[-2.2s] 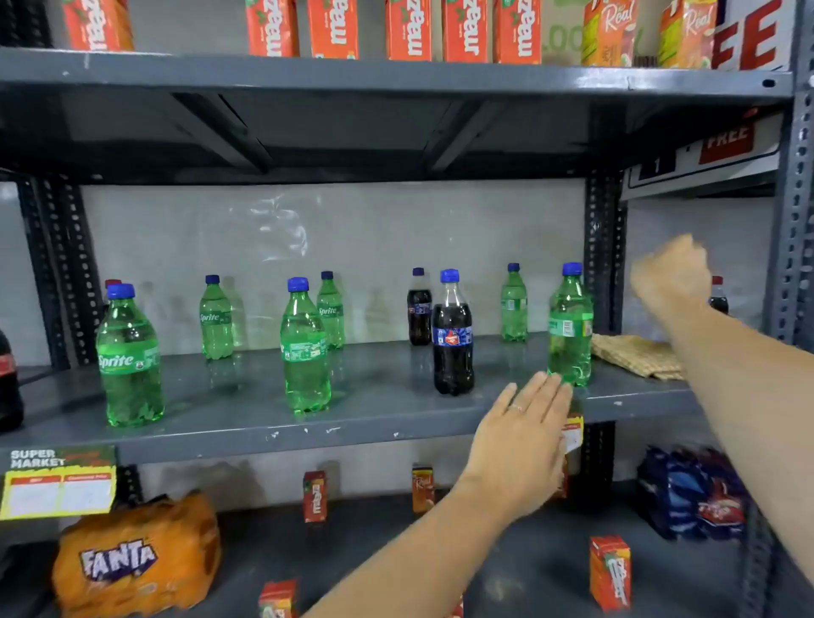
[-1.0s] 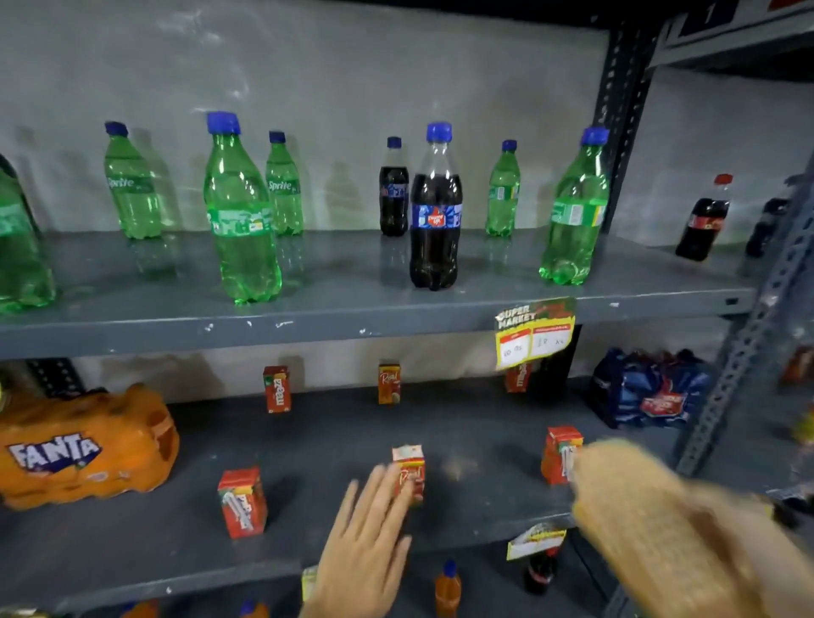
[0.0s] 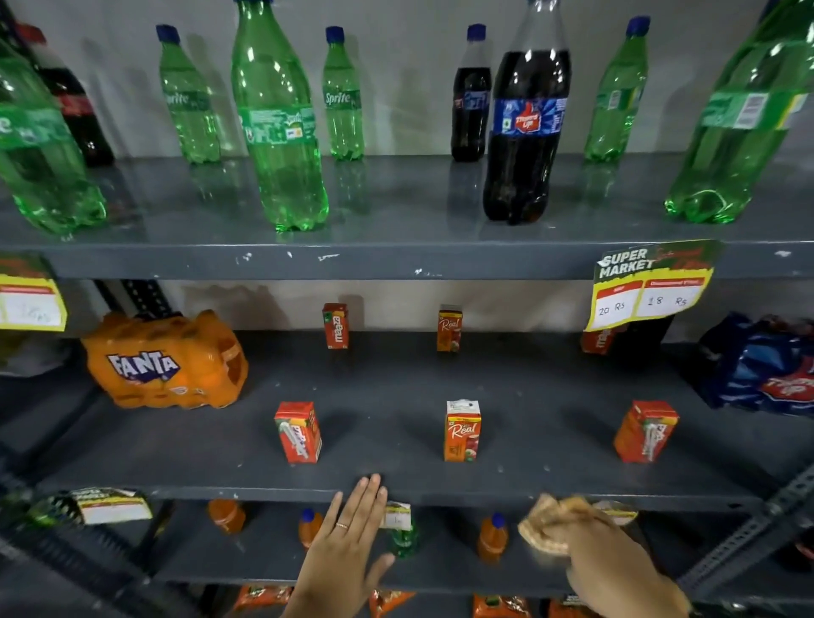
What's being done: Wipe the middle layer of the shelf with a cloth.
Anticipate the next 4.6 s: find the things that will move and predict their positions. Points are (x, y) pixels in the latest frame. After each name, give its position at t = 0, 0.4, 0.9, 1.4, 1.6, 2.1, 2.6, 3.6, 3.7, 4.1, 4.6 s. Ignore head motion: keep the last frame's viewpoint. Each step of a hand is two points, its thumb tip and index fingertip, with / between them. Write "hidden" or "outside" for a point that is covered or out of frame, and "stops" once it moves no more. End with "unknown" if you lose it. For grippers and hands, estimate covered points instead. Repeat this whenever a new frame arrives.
yellow checkered cloth: (555, 524) (547, 399) (541, 532) (549, 441) (541, 521) (360, 428) (338, 427) (329, 388) (352, 405) (227, 529) (161, 496)
left hand: (390, 559)/(375, 498) (377, 542)/(358, 499) (350, 544)/(335, 497) (353, 549)/(336, 501) (353, 550)/(338, 500) (241, 540)/(249, 497) (234, 550)/(241, 492) (162, 532)/(163, 489) (160, 531)/(163, 489) (166, 535)/(168, 487) (139, 547)/(149, 492)
right hand: (572, 545)/(528, 505) (563, 426)/(550, 394) (543, 528)/(523, 538) (546, 461)/(537, 439) (558, 536)/(546, 543) (382, 453)/(379, 431) (378, 428)/(381, 427) (356, 407)/(366, 383) (358, 431)/(361, 411) (269, 502)/(266, 519) (205, 511)/(226, 502)

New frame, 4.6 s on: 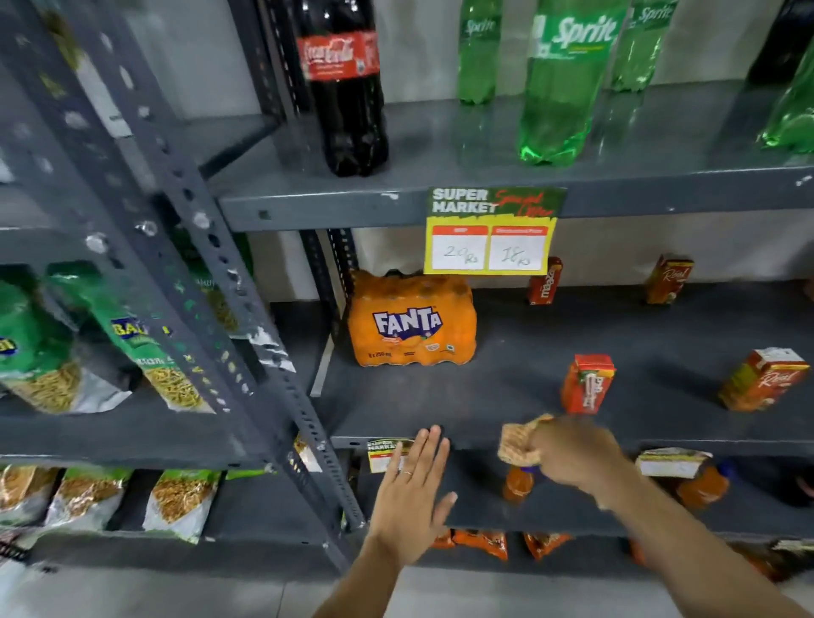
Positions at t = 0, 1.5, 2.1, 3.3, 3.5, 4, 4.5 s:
yellow checkered cloth: (523, 443) (389, 392) (486, 341) (552, 310) (531, 349) (628, 382) (675, 330)
left hand: (450, 492)/(436, 442) (395, 511)/(382, 436) (439, 460)/(428, 408) (501, 403)/(488, 370) stops
right hand: (540, 458)/(540, 450) (430, 395)/(388, 391) (510, 348)/(497, 338) (559, 315)/(546, 304) (554, 352)/(523, 341) (662, 397)/(620, 380) (673, 314)/(677, 328)

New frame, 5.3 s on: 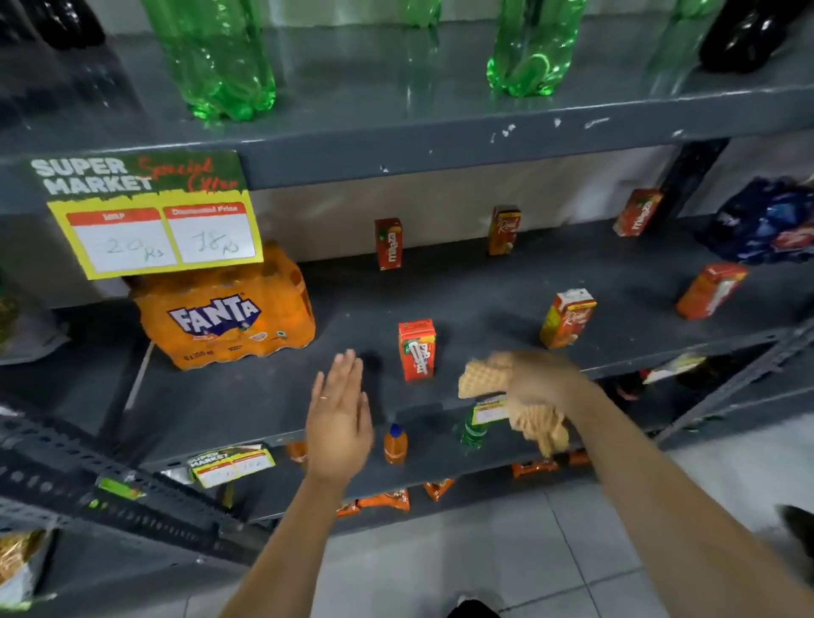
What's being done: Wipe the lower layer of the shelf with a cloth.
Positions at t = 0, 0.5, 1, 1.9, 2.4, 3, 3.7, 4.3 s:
yellow checkered cloth: (515, 401) (515, 385) (591, 254) (554, 289) (523, 278) (598, 285) (651, 372) (624, 301)
left hand: (360, 392)/(355, 358) (498, 398)/(480, 361) (503, 365)/(472, 343) (506, 365)/(472, 352) (513, 365)/(474, 346) (509, 367)/(472, 349) (545, 373)/(511, 344) (594, 398)/(570, 365)
right hand: (518, 382)/(492, 358) (533, 416)/(508, 410) (596, 246)/(571, 226) (580, 292)/(548, 290) (542, 299)/(513, 287) (619, 285)/(590, 274) (690, 382)/(640, 367) (635, 323)/(602, 306)

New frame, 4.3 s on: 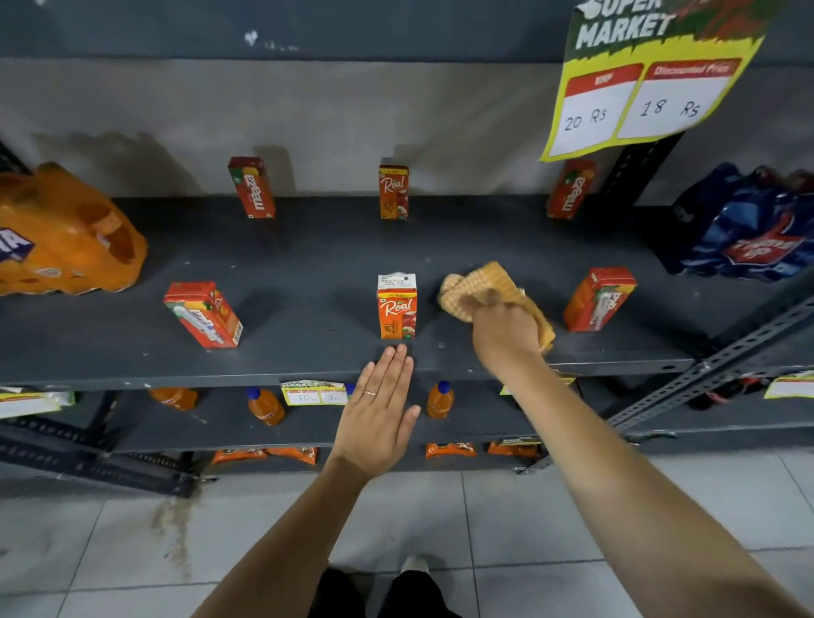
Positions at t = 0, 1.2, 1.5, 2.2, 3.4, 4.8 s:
yellow checkered cloth: (490, 294) (623, 371) (712, 252) (595, 256) (652, 300) (653, 432)
left hand: (413, 401)/(404, 358) (418, 401)/(405, 361) (502, 383)/(488, 340) (519, 383)/(496, 338) (516, 381)/(498, 338) (506, 397)/(481, 351)
right hand: (492, 323)/(469, 297) (669, 395)/(628, 361) (727, 256)/(705, 221) (620, 269)/(592, 273) (653, 324)/(639, 318) (652, 397)/(630, 413)

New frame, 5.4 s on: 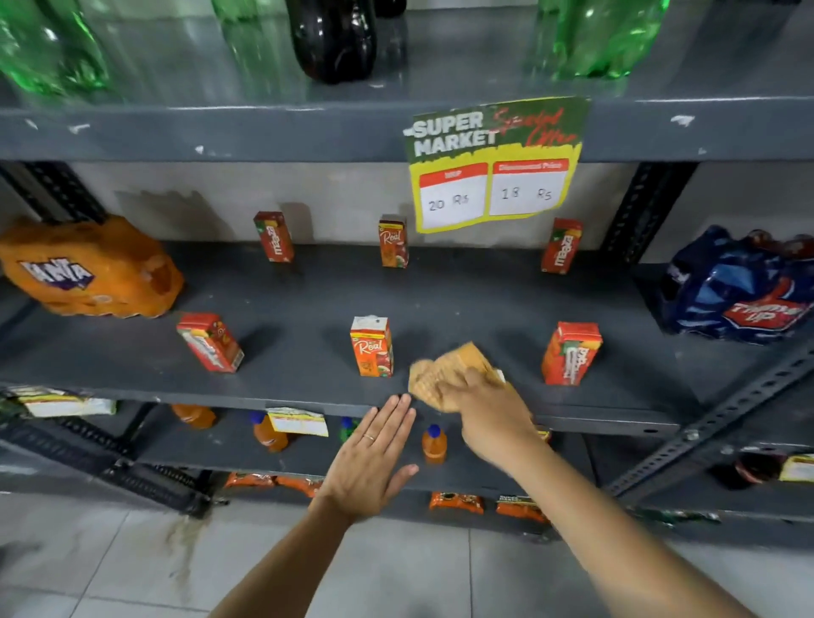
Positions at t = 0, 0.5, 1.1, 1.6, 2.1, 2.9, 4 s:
yellow checkered cloth: (452, 375) (473, 323) (263, 345) (309, 341) (276, 285) (294, 314) (538, 470)
left hand: (414, 462)/(405, 410) (283, 442)/(283, 396) (251, 439)/(253, 398) (216, 433)/(205, 392) (195, 425)/(189, 385) (196, 425)/(194, 385) (368, 415)/(370, 350)
right hand: (476, 410)/(438, 382) (483, 359)/(480, 325) (286, 357)/(277, 334) (305, 364)/(309, 333) (266, 266)/(278, 284) (305, 334)/(304, 322) (579, 461)/(541, 468)

